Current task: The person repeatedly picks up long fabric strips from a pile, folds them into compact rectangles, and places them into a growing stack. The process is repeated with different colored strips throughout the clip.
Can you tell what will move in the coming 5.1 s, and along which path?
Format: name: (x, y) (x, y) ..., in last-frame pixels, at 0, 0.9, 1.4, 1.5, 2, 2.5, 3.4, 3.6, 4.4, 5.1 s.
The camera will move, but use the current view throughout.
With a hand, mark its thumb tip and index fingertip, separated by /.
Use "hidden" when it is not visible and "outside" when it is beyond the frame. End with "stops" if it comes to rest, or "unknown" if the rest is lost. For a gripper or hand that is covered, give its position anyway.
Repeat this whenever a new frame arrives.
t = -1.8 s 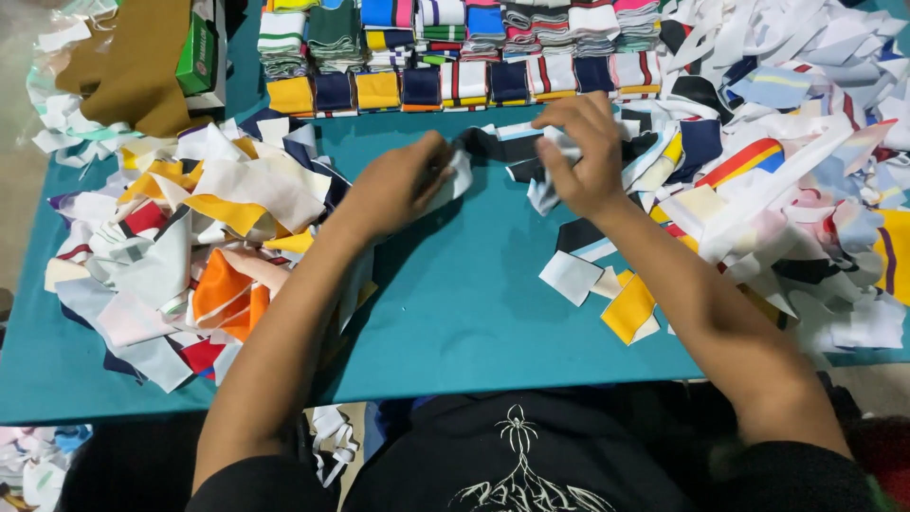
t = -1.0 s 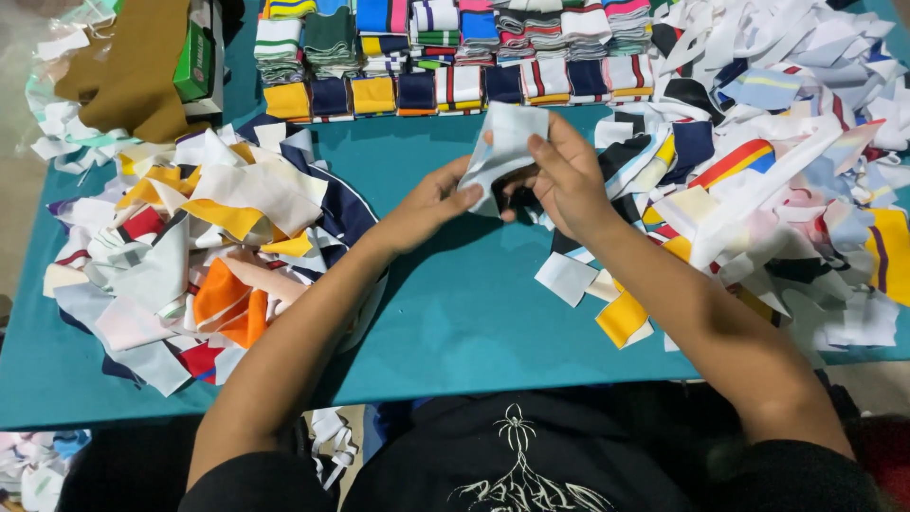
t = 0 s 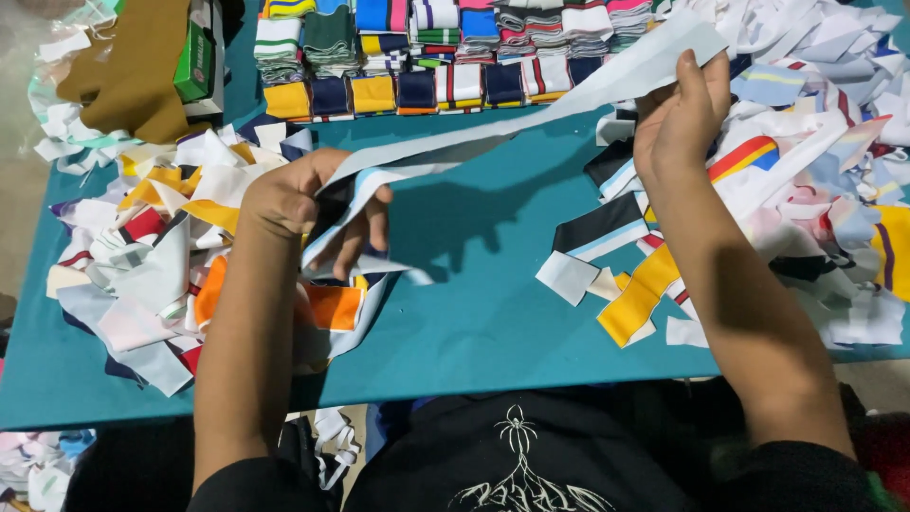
black, light blue and white fabric strip: (462, 145) (513, 142) (523, 191) (511, 182) (523, 243) (503, 249) (498, 239) (496, 236) (496, 239) (495, 231)
left hand: (312, 213)/(387, 204) (460, 174)/(481, 131) (509, 198)/(496, 135) (507, 196)/(500, 180) (518, 273)/(528, 265) (510, 225)/(504, 170) (501, 155)/(500, 145) (494, 151)/(495, 147) (496, 152)/(494, 147) (498, 165)/(499, 159)
right hand: (688, 57)/(706, 31) (642, 67)/(655, 31) (554, 120)/(537, 78) (525, 152)/(506, 107) (554, 107)/(536, 94) (511, 160)/(483, 149) (511, 139)/(504, 134) (511, 137)/(502, 136) (506, 154)/(498, 151) (510, 146)/(505, 148)

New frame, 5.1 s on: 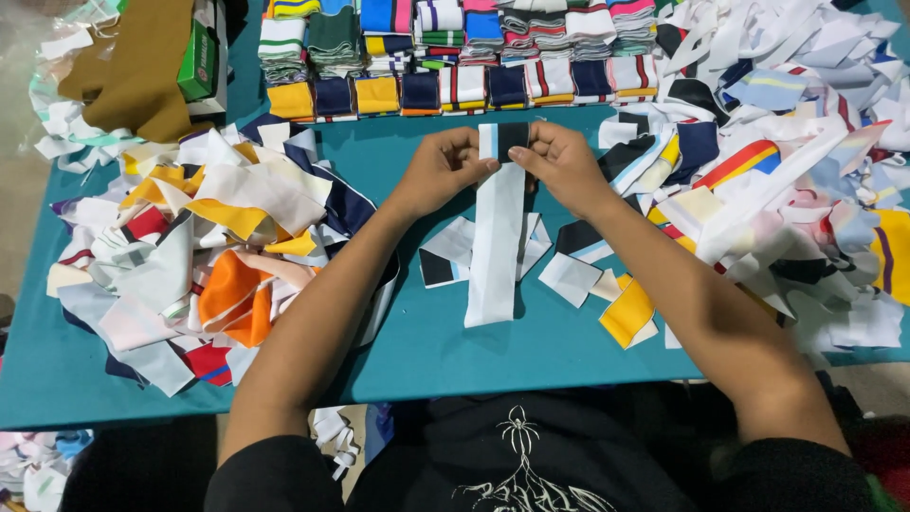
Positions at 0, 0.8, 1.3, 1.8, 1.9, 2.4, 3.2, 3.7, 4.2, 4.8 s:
black, light blue and white fabric strip: (496, 230) (488, 230) (490, 226) (490, 227) (490, 227) (488, 216) (489, 217) (490, 216) (496, 211) (496, 206)
left hand: (500, 165)/(501, 158) (474, 146)/(498, 146) (496, 162)/(495, 122) (500, 152)/(504, 153) (499, 150)/(504, 153) (493, 148)/(490, 151) (479, 151)/(493, 143) (490, 161)/(494, 145) (500, 160)/(496, 162) (493, 155)/(498, 150)
right hand: (512, 145)/(507, 148) (523, 155)/(505, 151) (506, 148)/(499, 152) (510, 141)/(500, 151) (509, 142)/(501, 151) (500, 158)/(493, 151) (512, 152)/(505, 145) (525, 145)/(509, 126) (507, 149)/(501, 147) (508, 151)/(504, 142)

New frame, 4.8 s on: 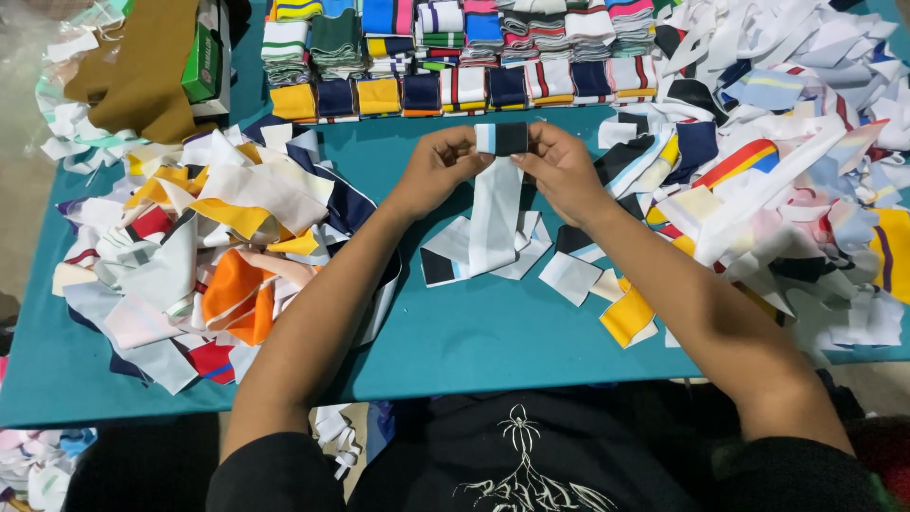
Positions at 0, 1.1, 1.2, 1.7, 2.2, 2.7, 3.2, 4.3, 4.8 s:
black, light blue and white fabric strip: (496, 206) (497, 206) (497, 204) (496, 202) (494, 208) (524, 185) (523, 161) (506, 215) (505, 208)
left hand: (493, 155)/(498, 151) (499, 161)/(495, 161) (496, 154)/(491, 155) (487, 156)/(493, 151) (492, 162)/(499, 146) (527, 192)/(532, 161) (494, 174)/(501, 167) (515, 172)/(512, 171) (503, 167)/(502, 156)
right hand: (508, 151)/(504, 142) (511, 147)/(507, 146) (501, 153)/(495, 151) (504, 147)/(503, 142) (522, 149)/(506, 136) (541, 121)/(544, 119) (586, 99)/(594, 95) (518, 157)/(518, 150) (508, 159)/(502, 149)

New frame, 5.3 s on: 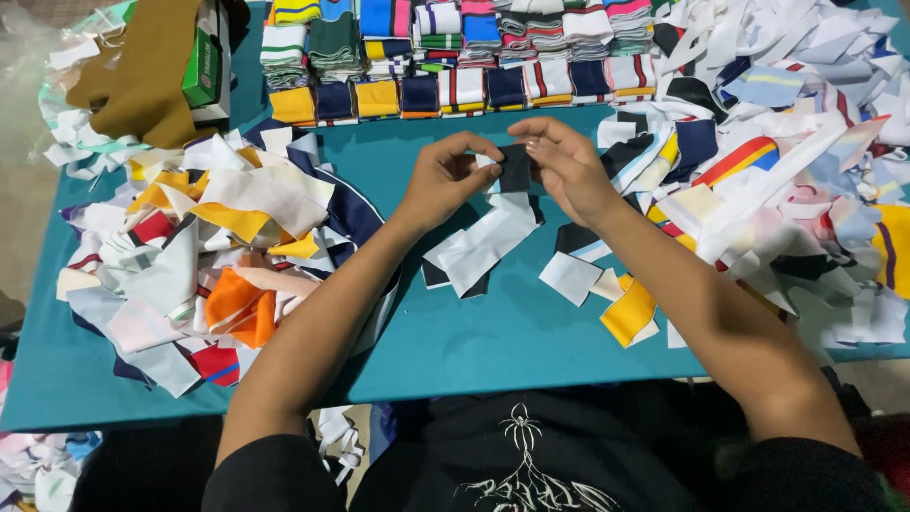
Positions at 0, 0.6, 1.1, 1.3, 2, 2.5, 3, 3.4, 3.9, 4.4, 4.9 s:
black, light blue and white fabric strip: (505, 213) (508, 207) (506, 205) (499, 212) (499, 198) (500, 199) (498, 196) (494, 203) (500, 194) (503, 188) (499, 199)
left hand: (498, 170)/(507, 152) (496, 158)/(496, 152) (490, 163)/(500, 151) (480, 155)/(500, 154) (489, 151)/(495, 152) (496, 158)/(496, 154) (494, 161)/(500, 156) (495, 166)/(494, 149) (506, 166)/(502, 167) (491, 163)/(500, 153) (498, 167)/(504, 146)
right hand: (531, 147)/(512, 130) (506, 164)/(498, 161) (511, 161)/(504, 150) (530, 158)/(512, 147) (509, 152)/(498, 151) (511, 158)/(497, 147) (514, 163)/(504, 149) (524, 156)/(504, 134) (513, 152)/(506, 148) (512, 155)/(509, 146) (531, 153)/(512, 140)

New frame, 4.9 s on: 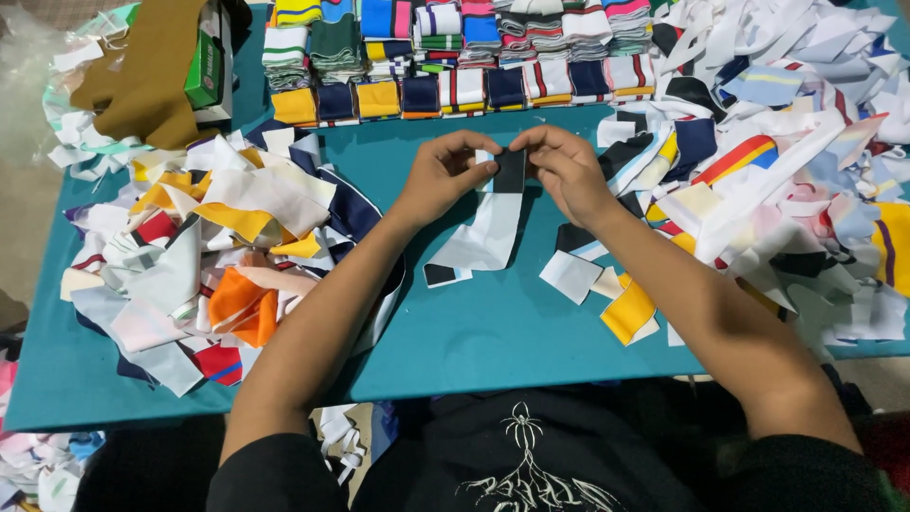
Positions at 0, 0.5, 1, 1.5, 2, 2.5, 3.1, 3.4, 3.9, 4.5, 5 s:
black, light blue and white fabric strip: (499, 199) (484, 163) (456, 162) (500, 166) (500, 162) (500, 176) (509, 178) (506, 172) (506, 166) (504, 172) (500, 159)
left hand: (498, 167)/(503, 146) (457, 112)/(456, 97) (430, 104)/(427, 92) (491, 148)/(476, 94) (491, 163)/(498, 144) (495, 154)/(497, 140) (497, 163)/(507, 169) (502, 164)/(499, 166) (487, 161)/(498, 149) (495, 162)/(491, 124) (501, 167)/(498, 158)
right hand: (531, 153)/(512, 140) (485, 210)/(475, 198) (510, 224)/(495, 224) (509, 168)/(501, 158) (515, 162)/(500, 144) (515, 161)/(500, 145) (514, 161)/(504, 153) (509, 152)/(499, 152) (520, 158)/(509, 142) (511, 158)/(501, 154) (508, 155)/(505, 151)

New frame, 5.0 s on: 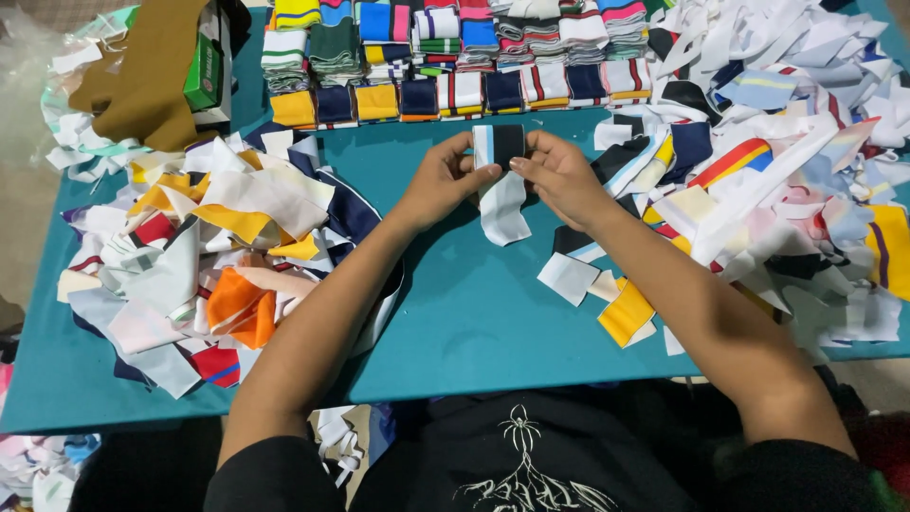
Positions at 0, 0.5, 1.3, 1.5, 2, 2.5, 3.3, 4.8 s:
black, light blue and white fabric strip: (499, 162) (503, 184) (502, 162) (499, 156) (510, 176) (497, 169) (450, 110) (371, 97)
left hand: (500, 170)/(496, 161) (470, 165)/(500, 151) (506, 171)/(504, 166) (501, 166)/(498, 162) (478, 162)/(498, 150) (493, 159)/(496, 146) (437, 112)/(442, 108) (354, 80)/(339, 82)
right hand: (506, 158)/(504, 154) (525, 163)/(512, 152) (510, 158)/(503, 149) (503, 165)/(498, 154) (528, 147)/(514, 142) (505, 161)/(499, 156) (513, 152)/(515, 139) (507, 166)/(507, 150)

